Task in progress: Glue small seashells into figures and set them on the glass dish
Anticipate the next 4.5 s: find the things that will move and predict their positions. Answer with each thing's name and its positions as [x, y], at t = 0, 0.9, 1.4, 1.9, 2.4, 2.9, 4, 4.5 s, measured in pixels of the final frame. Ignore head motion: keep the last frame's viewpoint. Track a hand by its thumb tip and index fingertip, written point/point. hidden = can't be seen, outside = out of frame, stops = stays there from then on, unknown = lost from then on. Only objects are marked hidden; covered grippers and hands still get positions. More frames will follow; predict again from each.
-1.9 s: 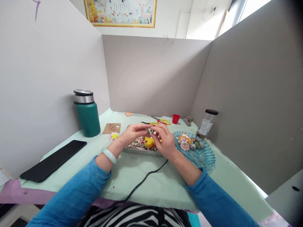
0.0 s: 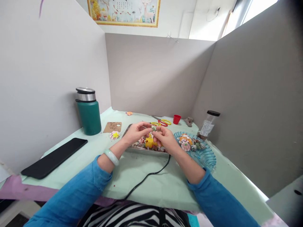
right hand: [152, 132]/[154, 131] [150, 139]/[150, 131] [149, 139]/[148, 129] [155, 139]/[150, 141] [153, 145]/[147, 148] [151, 145]/[147, 149] [167, 125]/[160, 127] [164, 124]/[164, 131]

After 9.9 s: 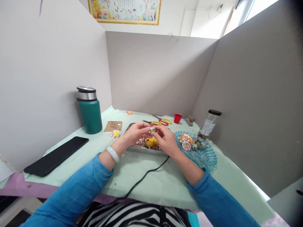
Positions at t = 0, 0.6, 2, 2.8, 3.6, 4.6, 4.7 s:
small green and white seashell figure: [152, 129] [152, 129] [155, 129] [163, 127] [202, 148] stops
right hand: [153, 133]/[152, 129] [154, 132]/[152, 128] [153, 133]/[154, 128] [163, 129]/[163, 124] [204, 151]/[203, 147] stops

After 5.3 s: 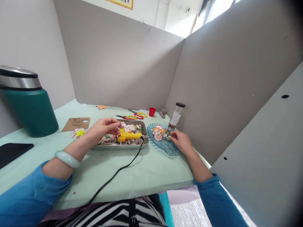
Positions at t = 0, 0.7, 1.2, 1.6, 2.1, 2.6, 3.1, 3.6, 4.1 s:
yellow hot glue gun: [128, 136] [128, 136] [125, 127] [136, 116] [133, 118] [138, 116] [140, 116] [136, 117] [135, 117]
left hand: [121, 124]/[121, 125] [116, 119]/[114, 121] [108, 119]/[109, 121] [119, 138]/[122, 137] [116, 129]/[117, 129] [123, 138]/[128, 137] [126, 132]/[128, 135] [128, 130]/[126, 131] [127, 130]/[127, 130]
right hand: [172, 138]/[171, 137] [143, 131]/[140, 130] [131, 131]/[129, 131] [132, 123]/[134, 123] [130, 126]/[131, 126] [133, 123]/[134, 123] [134, 123]/[135, 122] [130, 125]/[131, 123] [129, 127]/[130, 124]

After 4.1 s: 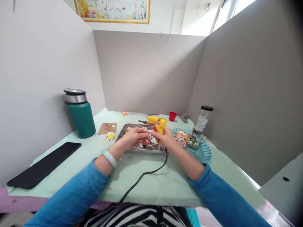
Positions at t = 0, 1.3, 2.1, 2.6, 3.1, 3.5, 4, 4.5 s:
yellow hot glue gun: [159, 122] [168, 119] [160, 122] stops
left hand: [150, 134]/[150, 135] [153, 142]/[156, 143] [153, 137]/[151, 136] [152, 136]/[150, 134] [147, 131]/[147, 132] [146, 131]/[145, 132] [137, 130]/[138, 131] [153, 136]/[152, 134]
right hand: [152, 132]/[152, 129] [160, 126]/[160, 124] [153, 131]/[155, 128] stops

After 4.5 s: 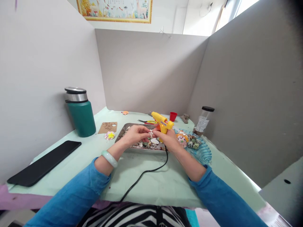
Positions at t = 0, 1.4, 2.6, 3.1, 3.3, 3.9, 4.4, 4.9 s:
small pale pink seashell: [151, 133] [151, 131] [142, 125] stops
left hand: [153, 136]/[152, 134] [151, 132]/[151, 132] [143, 126]/[144, 125] stops
right hand: [154, 131]/[155, 128] [153, 132]/[153, 128] [157, 131]/[159, 138] [157, 131]/[159, 137] [157, 131]/[159, 137] [156, 132]/[160, 140] stops

